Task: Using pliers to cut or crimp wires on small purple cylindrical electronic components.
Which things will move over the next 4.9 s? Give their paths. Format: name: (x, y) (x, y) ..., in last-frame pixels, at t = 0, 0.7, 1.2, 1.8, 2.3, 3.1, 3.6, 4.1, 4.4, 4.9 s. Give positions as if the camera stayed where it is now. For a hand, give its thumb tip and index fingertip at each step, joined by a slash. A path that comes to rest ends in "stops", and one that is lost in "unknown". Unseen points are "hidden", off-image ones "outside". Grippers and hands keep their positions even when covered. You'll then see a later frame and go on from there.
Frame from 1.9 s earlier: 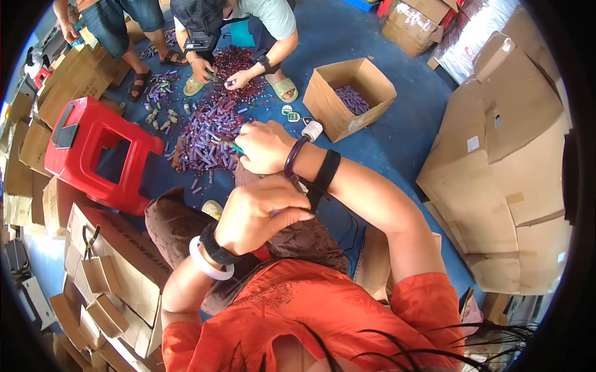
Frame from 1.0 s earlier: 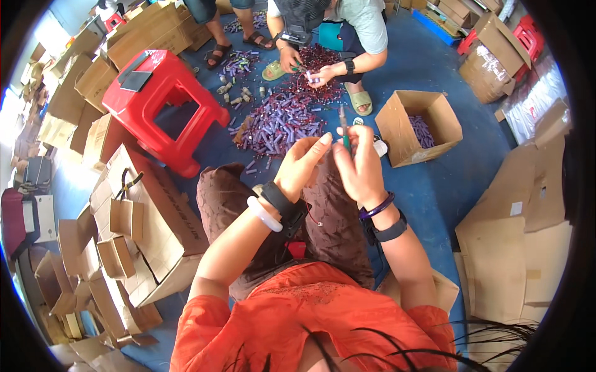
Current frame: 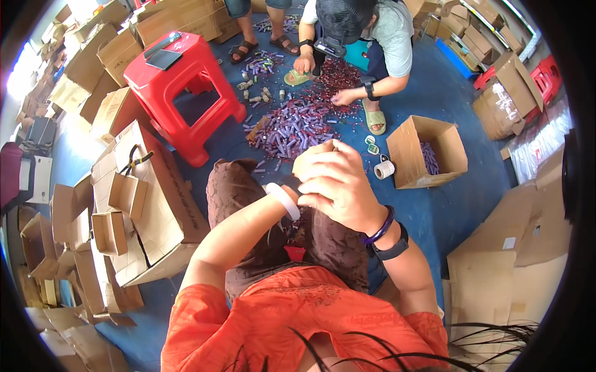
green-handled cutting pliers: (313, 149) (307, 136) (304, 131) (309, 145) (306, 152) (339, 168) (389, 279) (392, 288) (394, 286) (390, 276)
left hand: (338, 162)/(330, 159) (301, 118)/(315, 120) (300, 111)/(311, 111) (306, 126)/(315, 125) (303, 135)/(311, 137) (356, 156)/(372, 146) (401, 292)/(422, 280) (406, 300)/(422, 290) (408, 298)/(423, 290) (407, 284)/(420, 275)
right hand: (304, 202)/(306, 187) (297, 201)/(306, 184) (304, 195)/(314, 180) (293, 207)/(305, 197) (295, 201)/(300, 192) (320, 241)/(312, 230) (324, 273)/(302, 258) (320, 271)/(315, 268) (335, 280)/(318, 276) (340, 283)/(318, 283)

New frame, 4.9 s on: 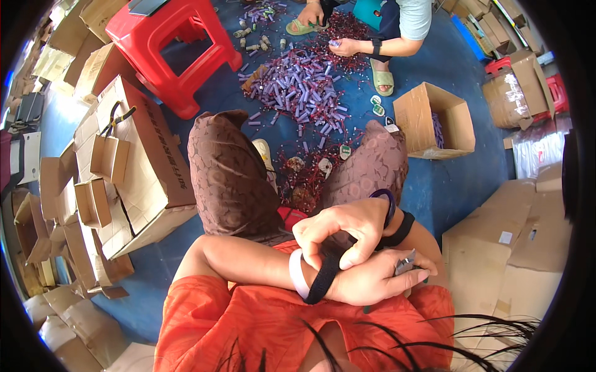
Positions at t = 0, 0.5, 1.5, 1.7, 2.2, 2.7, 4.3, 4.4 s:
green-handled cutting pliers: (403, 266) (402, 259) (423, 235) (423, 192) (367, 88) (332, 90) (342, 126) (340, 123)
left hand: (422, 280)/(433, 269) (420, 271)/(427, 267) (449, 247)/(456, 252) (456, 189)/(468, 200) (373, 59)/(404, 58) (339, 67)/(351, 61) (333, 103)/(348, 104) (327, 100)/(341, 100)
right hand: (350, 271)/(324, 268) (321, 269)/(307, 259) (302, 235)/(292, 234) (317, 208)/(306, 215) (330, 228)/(341, 175) (302, 218)/(321, 192) (340, 167)/(323, 157) (330, 172)/(322, 161)

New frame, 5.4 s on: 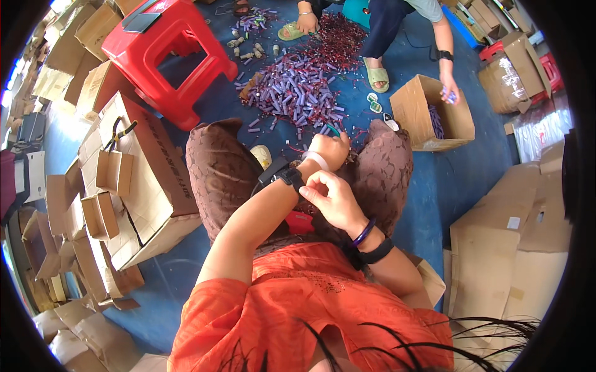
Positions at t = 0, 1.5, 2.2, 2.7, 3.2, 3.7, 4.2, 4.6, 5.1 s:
green-handled cutting pliers: (331, 131) (309, 102) (319, 108) (314, 98) (333, 124) (290, 113) (328, 114) (354, 152) (356, 168)
left hand: (338, 147)/(339, 135) (307, 86)/(314, 88) (327, 105)/(324, 105) (304, 76)/(319, 78) (338, 107)/(346, 93) (294, 100)/(295, 90) (350, 122)/(356, 120) (366, 138)/(370, 150) (370, 143)/(374, 158)
right hand: (302, 189)/(310, 190) (293, 181)/(297, 180) (285, 168)/(294, 166) (308, 177)/(291, 174) (295, 183)/(282, 177) (294, 189)/(291, 191) (366, 98)/(364, 97) (338, 49)/(338, 49) (355, 74)/(357, 79)

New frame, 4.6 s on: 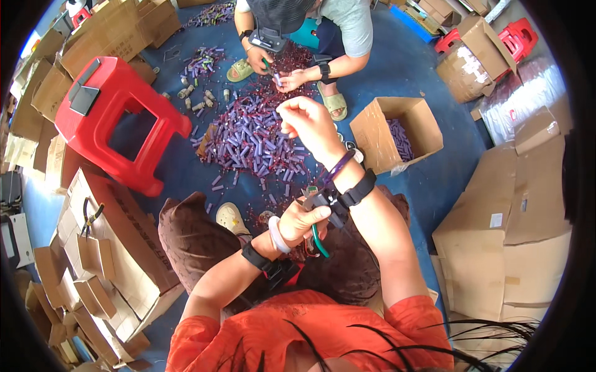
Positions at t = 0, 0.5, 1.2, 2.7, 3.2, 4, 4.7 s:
green-handled cutting pliers: (314, 221) (319, 232) (273, 167) (302, 152) (322, 130) (300, 158) (304, 151)
purple cylindrical cell: hidden hidden hidden (285, 162) (287, 172) (279, 155) (274, 150)
left hand: (324, 207)/(331, 212) (330, 206)/(337, 216) (289, 164)/(291, 159) (283, 168)/(291, 151) (284, 178)/(291, 167) (279, 161)/(282, 149) (274, 158)/(276, 145)
right hand: (281, 112)/(281, 111) (304, 128)/(307, 132) (294, 159)/(287, 153) (283, 169)/(291, 155) (308, 144)/(309, 141) (307, 164)/(302, 147) (293, 159)/(296, 151)

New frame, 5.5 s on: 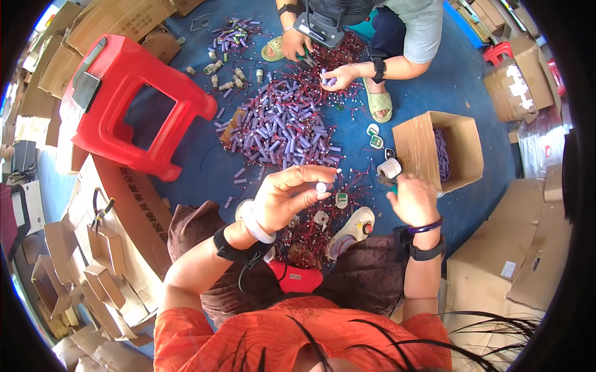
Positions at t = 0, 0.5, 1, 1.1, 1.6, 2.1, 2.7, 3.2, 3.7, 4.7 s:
green-handled cutting pliers: (390, 185) (363, 169) (376, 160) (365, 183) (345, 190) (348, 191) (354, 190) (362, 188) hidden hidden
purple cylindrical cell: hidden (338, 186) (325, 193) (313, 186) (318, 181) (321, 187) (328, 186) (328, 187) hidden hidden
left hand: (321, 196)/(330, 181) (329, 199)/(338, 182) (325, 198)/(329, 191) (318, 185)/(322, 182) (317, 187)/(321, 174) (321, 194)/(324, 185) (328, 194)/(331, 184) (325, 194)/(334, 184) (289, 168)/(300, 168) (307, 184)/(307, 170)
right hand: (389, 191)/(397, 180) (342, 191)/(350, 182) (364, 171)/(368, 162) (366, 188)/(369, 172) (346, 197)/(348, 181) (348, 195)/(349, 180) (354, 196)/(356, 182) (350, 204)/(343, 206) (355, 226)/(354, 218) (320, 194)/(327, 192)

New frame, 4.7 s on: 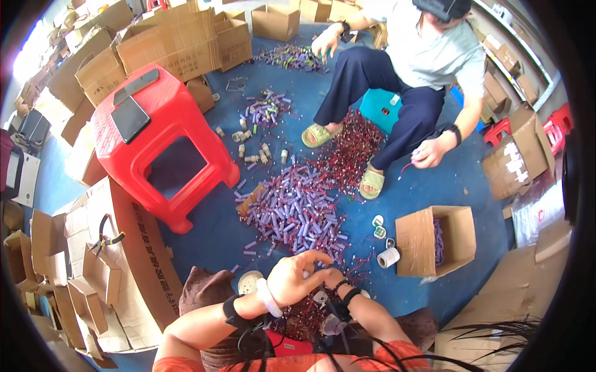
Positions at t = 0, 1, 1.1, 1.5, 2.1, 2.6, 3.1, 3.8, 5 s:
green-handled cutting pliers: hidden (354, 273) (349, 276) (365, 262) (366, 264) (348, 273) (346, 279) (349, 262) (363, 293)
purple cylindrical cell: hidden (337, 274) (333, 273) (329, 287) (328, 274) (325, 265) (325, 274) (329, 274) (340, 290)
left hand: (323, 272)/(323, 259) (342, 276)/(346, 265) (336, 273)/(341, 264) (333, 276)/(337, 271) (330, 275)/(334, 270) (325, 273)/(327, 261) (326, 281)/(325, 269) (333, 282)/(334, 273) (332, 297)/(336, 289)
right hand: (316, 275)/(322, 274) (334, 281)/(346, 274) (331, 281)/(341, 274) (344, 274)/(351, 274) (349, 269)/(357, 267) (347, 278)/(352, 268) (346, 282)/(346, 272) (341, 268)/(332, 272) (343, 299)/(347, 287)

